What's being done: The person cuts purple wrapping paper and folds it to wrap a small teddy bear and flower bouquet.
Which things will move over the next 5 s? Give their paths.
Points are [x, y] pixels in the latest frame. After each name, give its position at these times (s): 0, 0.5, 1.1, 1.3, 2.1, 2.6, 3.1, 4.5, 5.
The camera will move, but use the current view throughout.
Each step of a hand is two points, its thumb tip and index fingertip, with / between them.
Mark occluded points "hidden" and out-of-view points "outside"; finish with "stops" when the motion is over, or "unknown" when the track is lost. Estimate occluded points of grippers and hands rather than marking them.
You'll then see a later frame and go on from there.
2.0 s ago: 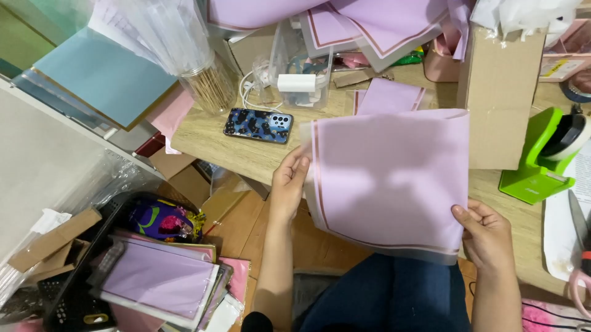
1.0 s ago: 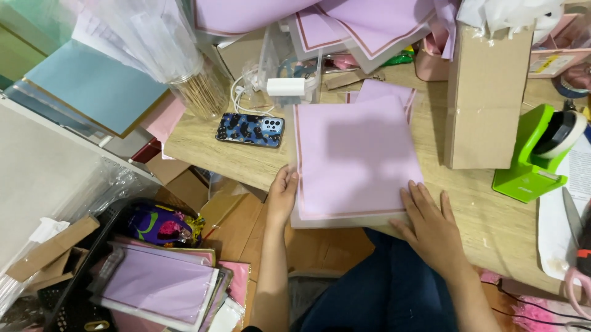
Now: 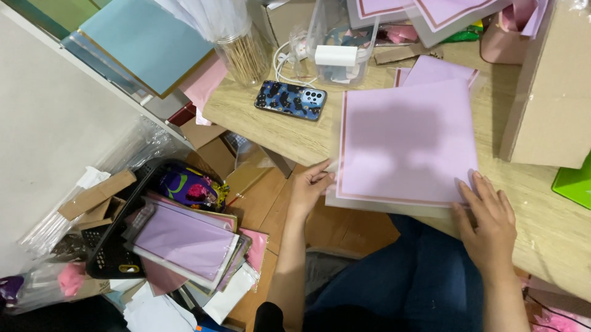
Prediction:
left hand: [334, 177]/[330, 159] [334, 172]/[328, 156] [335, 179]/[328, 159] [336, 179]/[329, 159] [337, 182]/[331, 165] [352, 154]/[340, 138] [478, 149]/[478, 128] [477, 129]/[475, 125] [474, 160]/[471, 144]
right hand: [456, 206]/[461, 183] [445, 207]/[458, 183] [444, 208]/[457, 181] [450, 204]/[472, 170] [427, 185]/[451, 154] [428, 185]/[451, 155] [425, 185]/[452, 160] [448, 253]/[484, 215] [446, 253]/[481, 214]

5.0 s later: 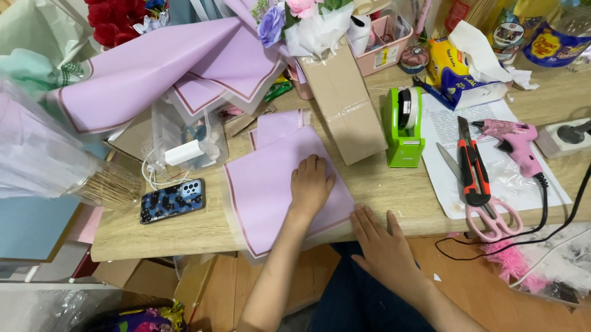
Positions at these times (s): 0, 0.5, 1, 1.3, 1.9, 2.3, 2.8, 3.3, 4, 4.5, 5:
black and orange utility knife: [472, 167] [472, 167] [469, 158] [479, 158] [494, 155] [502, 154] [480, 168] [491, 160] [512, 155] stops
left hand: [330, 174]/[321, 164] [333, 176]/[323, 163] [332, 177]/[323, 164] [333, 177]/[323, 163] [336, 177]/[323, 164] [336, 178]/[324, 164] [332, 181]/[323, 163] [332, 182]/[323, 164] [336, 183]/[321, 169] [338, 201]/[321, 174] [468, 209]/[468, 196]
right hand: [355, 257]/[352, 214] [400, 206]/[404, 180] [472, 173]/[480, 167] [490, 173]/[486, 157] [519, 174]/[512, 159] [527, 173]/[522, 161] [489, 195]/[501, 177] [502, 183]/[521, 182] [513, 188]/[529, 187] [510, 187]/[527, 185] [513, 185]/[524, 179]

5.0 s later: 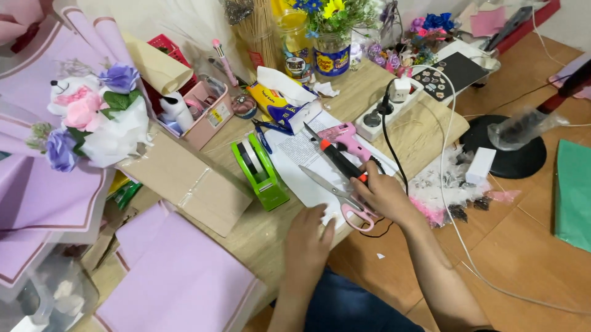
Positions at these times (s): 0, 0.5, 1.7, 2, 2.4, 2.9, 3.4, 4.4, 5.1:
folded purple wrapping paper sheet: [180, 281] [180, 281] [180, 281] [180, 281] [180, 281] [180, 281] [180, 281] [180, 281] [185, 295]
black and orange utility knife: [338, 159] [342, 157] [345, 160] [347, 160] [372, 144] [396, 156] [409, 161] [313, 197] [319, 203]
left hand: [333, 220]/[329, 207] [341, 172]/[338, 174] [336, 170]/[333, 172] [337, 170]/[334, 174] [339, 172]/[332, 170] [344, 175]/[343, 177] [352, 182]/[328, 170] outside outside
right hand: [352, 181]/[359, 170] [351, 180]/[361, 175] [358, 177]/[361, 169] [363, 178]/[368, 171] [384, 172]/[389, 167] [409, 188]/[416, 181] [417, 198]/[420, 193] [318, 219]/[333, 204] [216, 304]/[200, 273]

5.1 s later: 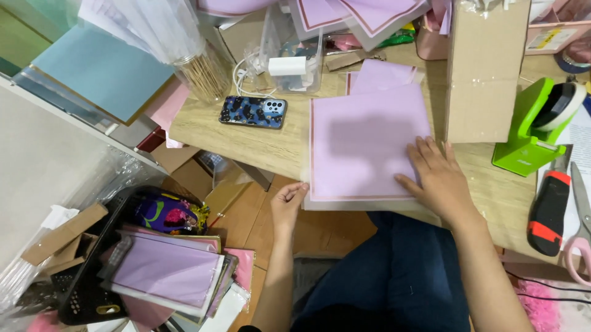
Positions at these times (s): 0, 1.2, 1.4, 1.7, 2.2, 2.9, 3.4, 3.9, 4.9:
left hand: [307, 185]/[304, 182] [302, 189]/[302, 188] [303, 191]/[302, 189] [306, 195]/[303, 189] [307, 196]/[302, 190] [302, 195]/[298, 192] [433, 152]/[433, 139] [428, 129]/[426, 111] [427, 136]/[427, 99]
right hand: [397, 177]/[408, 146] [399, 182]/[415, 150] [397, 181]/[414, 148] [397, 180]/[415, 148] [411, 173]/[416, 146] [406, 175]/[421, 147] [408, 178]/[421, 151] [408, 175]/[424, 146] [418, 222]/[433, 184]

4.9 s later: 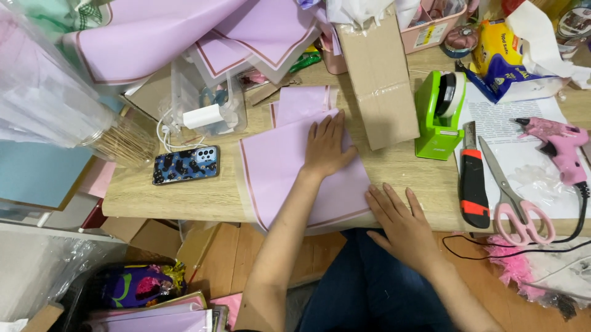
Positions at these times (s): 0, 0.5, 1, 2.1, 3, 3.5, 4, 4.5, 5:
black and orange utility knife: [473, 181] [473, 181] [473, 181] [432, 259] [395, 252] [397, 254] [395, 252] [395, 250] [403, 255]
left hand: [352, 148]/[342, 113] [355, 151]/[345, 135] [357, 155]/[345, 136] [364, 155]/[344, 135] [366, 155]/[346, 134] [370, 161]/[345, 135] [380, 193]/[345, 136] stops
right hand: [366, 233]/[366, 195] [368, 233]/[365, 195] [365, 239]/[366, 196] [435, 281]/[433, 249] [388, 269]/[392, 237] [388, 267]/[392, 232] [388, 269]/[393, 235] [388, 265]/[392, 232] [396, 272]/[398, 236]

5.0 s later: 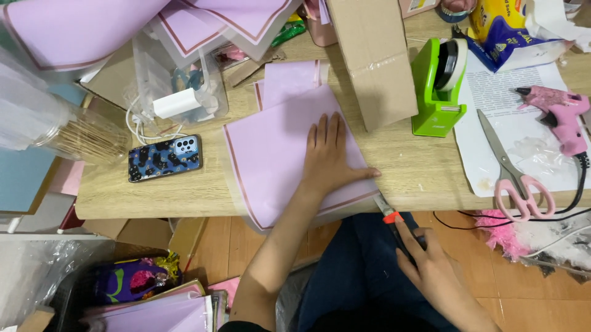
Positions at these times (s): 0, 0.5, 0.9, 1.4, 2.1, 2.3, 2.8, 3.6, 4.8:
folded purple wrapping paper sheet: [294, 159] [297, 162] [298, 162] [298, 162] [297, 163] [297, 163] [304, 171] [311, 184] [309, 186]
black and orange utility knife: [401, 235] [398, 245] [388, 230] [387, 230] [386, 226] [386, 213] [389, 228] [395, 243] [389, 215]
left hand: [379, 177]/[340, 118] [381, 186]/[344, 123] [371, 163]/[346, 128] [372, 165]/[346, 126] [372, 166]/[346, 125] [360, 157]/[345, 126] [368, 171]/[355, 138] [377, 188]/[366, 152] [366, 174]/[363, 160]
right hand: [398, 256]/[398, 220] [394, 265]/[396, 229] [381, 250]/[384, 213] [384, 251]/[387, 215] [384, 246]/[385, 211] [378, 230]/[380, 197] [379, 247]/[382, 210] [385, 264]/[390, 225] [383, 238]/[385, 199]

